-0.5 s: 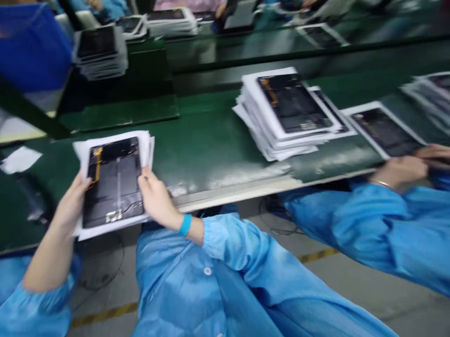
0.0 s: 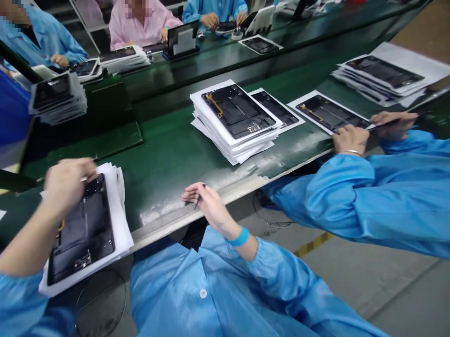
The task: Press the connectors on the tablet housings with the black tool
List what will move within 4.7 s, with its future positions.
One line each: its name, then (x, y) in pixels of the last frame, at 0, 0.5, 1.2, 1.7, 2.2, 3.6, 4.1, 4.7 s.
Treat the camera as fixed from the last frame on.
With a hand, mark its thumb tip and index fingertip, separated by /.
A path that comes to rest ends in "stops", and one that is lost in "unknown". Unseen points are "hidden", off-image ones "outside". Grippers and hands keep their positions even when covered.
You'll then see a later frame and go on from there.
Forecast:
black tablet housing on white sheet: (238, 110) (235, 113) (230, 121) (173, 169) (175, 185) (166, 187) stops
thin black tool: (198, 198) (256, 185) (265, 151) (202, 225) (210, 222) (191, 191) stops
left hand: (92, 172)/(94, 184) (201, 98)/(197, 108) (195, 102)/(194, 107) unknown
right hand: (199, 181)/(187, 190) (259, 168)/(246, 177) (277, 127)/(261, 132) (202, 208)/(182, 207) (201, 212)/(192, 221) (181, 189)/(191, 198) (182, 187)/(190, 197) (179, 191)/(191, 200)

